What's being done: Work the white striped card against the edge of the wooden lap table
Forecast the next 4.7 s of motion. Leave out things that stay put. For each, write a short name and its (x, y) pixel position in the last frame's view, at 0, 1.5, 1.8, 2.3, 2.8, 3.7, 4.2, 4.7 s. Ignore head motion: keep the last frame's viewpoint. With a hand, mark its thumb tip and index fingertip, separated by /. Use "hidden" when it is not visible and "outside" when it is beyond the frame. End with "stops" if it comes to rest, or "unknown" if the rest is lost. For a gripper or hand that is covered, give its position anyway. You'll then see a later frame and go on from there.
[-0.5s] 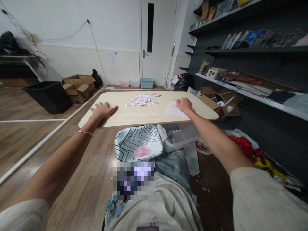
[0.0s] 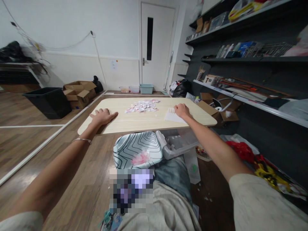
white striped card: (173, 116) (174, 120) (183, 120) (183, 118) stops
right hand: (175, 105)/(176, 109) (168, 110)/(171, 116) (180, 109)/(181, 114) (182, 108)/(184, 111) stops

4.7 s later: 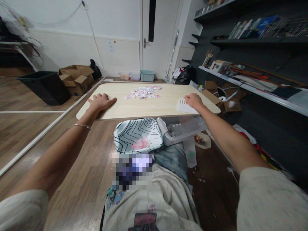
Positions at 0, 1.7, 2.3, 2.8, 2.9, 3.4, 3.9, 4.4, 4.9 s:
white striped card: (184, 105) (184, 107) (184, 106) (168, 101) (164, 100) (151, 97) (155, 97) stops
left hand: (118, 98)/(109, 98) (116, 99)/(108, 100) (115, 98)/(108, 100) (116, 98)/(109, 100) (115, 98)/(109, 100) (116, 98)/(110, 100) (113, 102)/(114, 104) (132, 155)/(135, 146) (130, 145)/(133, 140)
right hand: (185, 96)/(186, 100) (186, 97)/(186, 101) (187, 96)/(187, 99) (175, 91)/(174, 93) (171, 87)/(169, 91) (153, 81)/(154, 86) (157, 81)/(158, 87) (158, 85)/(159, 88) (156, 85)/(157, 89)

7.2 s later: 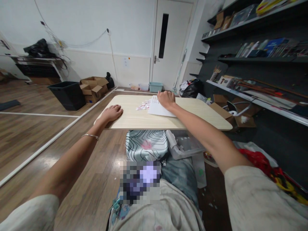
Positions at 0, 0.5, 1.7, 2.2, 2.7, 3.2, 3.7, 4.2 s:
white striped card: (158, 107) (160, 110) (161, 115) (159, 117) (158, 110) (160, 110) (153, 111) (157, 118)
right hand: (159, 92)/(161, 96) (159, 95)/(162, 99) (164, 103)/(164, 106) (162, 103)/(163, 107) (163, 97)/(162, 101) (163, 96)/(163, 100) (154, 96)/(156, 100) (153, 104)/(156, 110)

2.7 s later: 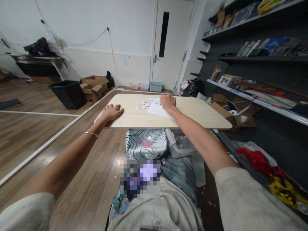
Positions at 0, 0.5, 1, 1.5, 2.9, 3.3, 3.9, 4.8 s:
white striped card: (158, 108) (159, 109) (152, 110) (157, 117) (198, 119) stops
right hand: (162, 95)/(162, 99) (162, 94)/(162, 99) (154, 95)/(155, 99) (153, 102)/(155, 108) (201, 110)/(202, 113) (202, 110)/(202, 113) (201, 110)/(202, 112) (203, 110)/(203, 110)

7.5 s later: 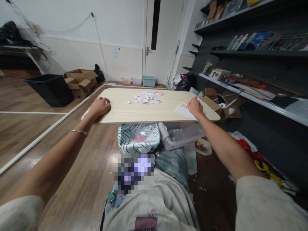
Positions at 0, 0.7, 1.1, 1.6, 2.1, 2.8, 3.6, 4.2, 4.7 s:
white striped card: (183, 111) (177, 109) (166, 110) (159, 102) (148, 104) (146, 109) (171, 112) (187, 113) (186, 112)
right hand: (190, 103)/(190, 100) (183, 101)/(182, 101) (172, 99)/(171, 99) (165, 88)/(165, 87) (152, 92)/(151, 89) (147, 96)/(146, 92) (172, 102)/(170, 102) (190, 104)/(189, 106) (191, 104)/(190, 105)

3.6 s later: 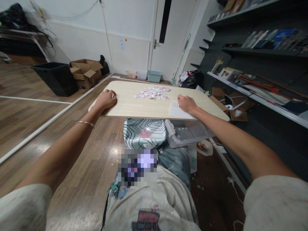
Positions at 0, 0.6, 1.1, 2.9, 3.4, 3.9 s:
white striped card: (178, 110) (193, 112) (193, 111) (186, 109) (177, 108) (177, 108)
right hand: (179, 99)/(177, 100) (198, 103)/(196, 105) (199, 103)/(197, 104) (192, 100)/(190, 103) (183, 99)/(181, 101) (182, 99)/(179, 103)

